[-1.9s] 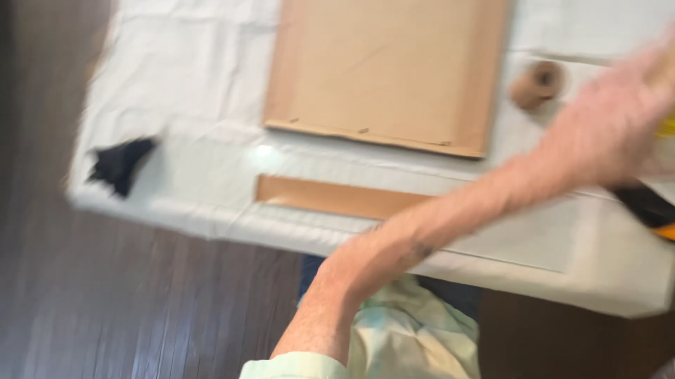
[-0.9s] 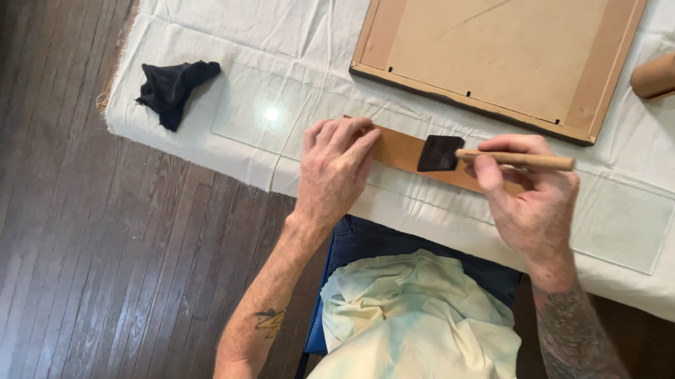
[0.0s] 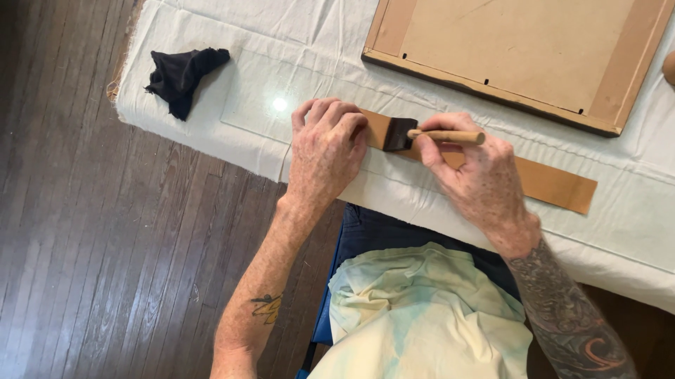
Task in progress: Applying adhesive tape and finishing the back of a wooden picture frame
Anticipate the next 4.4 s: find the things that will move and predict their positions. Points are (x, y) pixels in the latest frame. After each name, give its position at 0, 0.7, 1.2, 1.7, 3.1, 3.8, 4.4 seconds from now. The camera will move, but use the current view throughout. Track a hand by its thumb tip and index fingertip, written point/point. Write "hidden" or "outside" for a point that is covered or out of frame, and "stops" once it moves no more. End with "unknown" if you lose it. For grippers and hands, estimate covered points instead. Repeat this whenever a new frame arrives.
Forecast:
foam brush with wooden handle: (430, 136) (575, 184) outside (454, 130) outside (486, 116) (327, 98)
left hand: (361, 128)/(362, 128) (364, 132)/(365, 126) (363, 134)/(364, 128) (360, 130)/(359, 130) (357, 134)/(360, 131) (501, 218)/(468, 174) (495, 212)/(455, 164)
right hand: (419, 139)/(422, 132) (561, 181)/(569, 174) outside (438, 132)/(445, 118) outside (475, 134)/(475, 118) (322, 106)/(333, 102)

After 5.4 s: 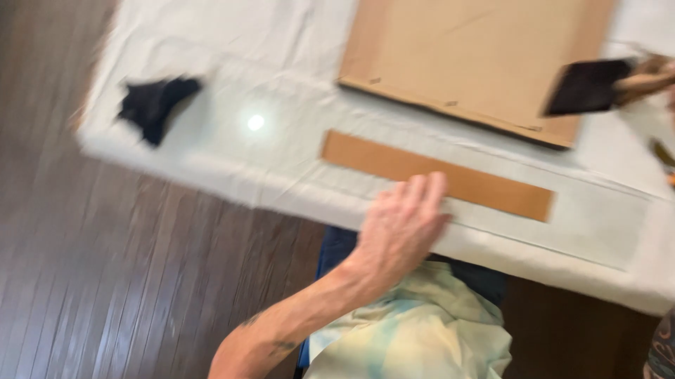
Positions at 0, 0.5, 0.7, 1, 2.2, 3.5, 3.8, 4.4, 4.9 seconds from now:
brown paper tape strip: (437, 173) (424, 170) (422, 165) (432, 168) (463, 176) (433, 106) (426, 107) stops
left hand: (442, 220)/(438, 177) (431, 185)/(443, 160) (434, 184)/(444, 154) (444, 178)/(448, 158) (337, 170)/(333, 125) (347, 73)/(360, 33) (342, 74)/(356, 38) stops

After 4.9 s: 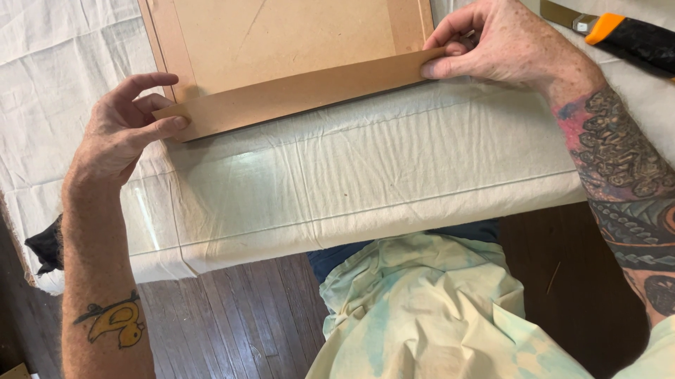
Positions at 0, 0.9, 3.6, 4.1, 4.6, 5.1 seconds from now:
brown paper tape strip: (302, 93) (304, 94) (317, 103) (319, 101) stops
left hand: (181, 126)/(176, 81) (181, 127)/(178, 83) (185, 147)/(171, 107) (184, 145)/(171, 102) (181, 144)/(159, 106) (266, 159)/(241, 127)
right hand: (425, 76)/(426, 59) (444, 55)/(458, 36) unknown

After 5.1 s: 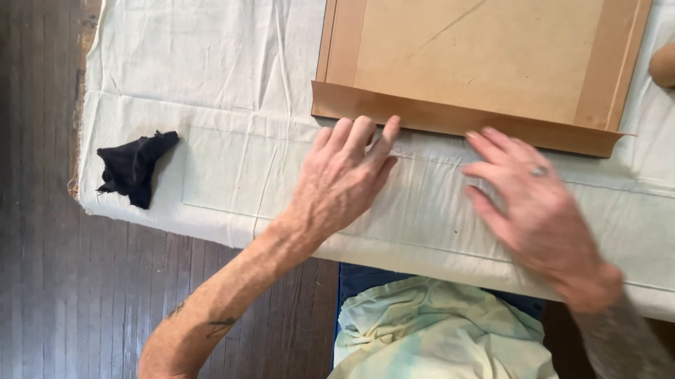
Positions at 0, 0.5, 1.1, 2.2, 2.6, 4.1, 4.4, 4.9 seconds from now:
brown paper tape strip: (466, 120) (465, 121) (451, 115) (470, 126) (457, 124) stops
left hand: (391, 158)/(390, 120) (388, 145)/(390, 123) (384, 124)/(385, 137) (408, 149)/(403, 128) (569, 208)/(561, 157) outside/(590, 353) outside/(222, 276) (388, 359)/(405, 306)
right hand: (471, 196)/(470, 170) (437, 174)/(435, 156) (418, 135)/(420, 145) (533, 180)/(525, 164) (601, 182)/(587, 172) (574, 271)/(618, 201) (353, 327)/(338, 285) outside/(337, 203)

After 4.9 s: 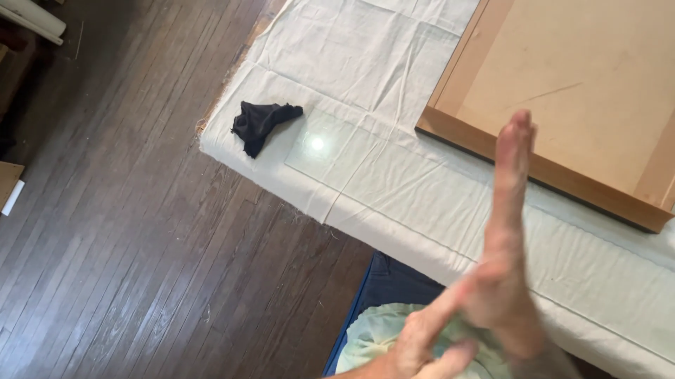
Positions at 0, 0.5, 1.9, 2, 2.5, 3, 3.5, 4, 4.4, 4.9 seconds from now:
black cloth rag: (260, 124) (273, 111) (648, 249) (647, 242) (618, 232) (650, 244) (637, 238) (558, 200) (488, 166) (430, 140)
left hand: (442, 323)/(467, 283) (283, 110)/(282, 116) (577, 311)/(581, 312) (559, 298)/(562, 297) (523, 272)/(530, 269) (486, 260)/(492, 257) (461, 253)/(469, 249) (442, 250)/(451, 242) (425, 250)/(433, 244) (415, 253)/(422, 245)
right hand: (490, 265)/(501, 143) (493, 219)/(486, 192) (656, 271)/(658, 236) (654, 266)/(654, 231) (612, 239)/(627, 216) (645, 233)/(652, 217) (637, 227)/(638, 212) (560, 187)/(559, 178) (487, 153)/(488, 149) (426, 131)/(432, 124)

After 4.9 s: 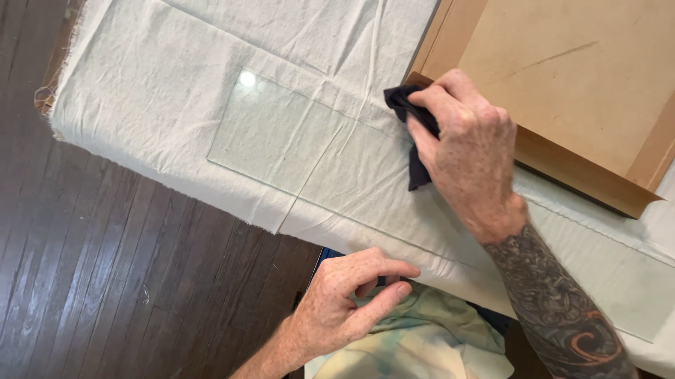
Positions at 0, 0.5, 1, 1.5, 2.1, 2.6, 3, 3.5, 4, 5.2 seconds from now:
black cloth rag: (412, 124) (420, 129) (495, 165) (614, 226) (614, 222) (578, 185) (472, 132) (415, 111) (408, 95) (584, 163)
left hand: (406, 288)/(415, 278) (403, 293)/(413, 283) (449, 305)/(457, 293) (506, 317)/(511, 304) (491, 309)/(497, 297) (483, 300)/(489, 288) (453, 295)/(463, 281) (435, 299)/(444, 286) (437, 305)/(447, 291) (531, 347)/(538, 331)
right hand: (406, 111)/(416, 103) (416, 115)/(423, 108) (493, 154)/(500, 149) (615, 224)/(631, 209) (611, 223)/(626, 208) (573, 196)/(585, 177) (479, 150)/(480, 123) (425, 128)/(421, 94) (411, 123)/(419, 81) (544, 192)/(602, 158)

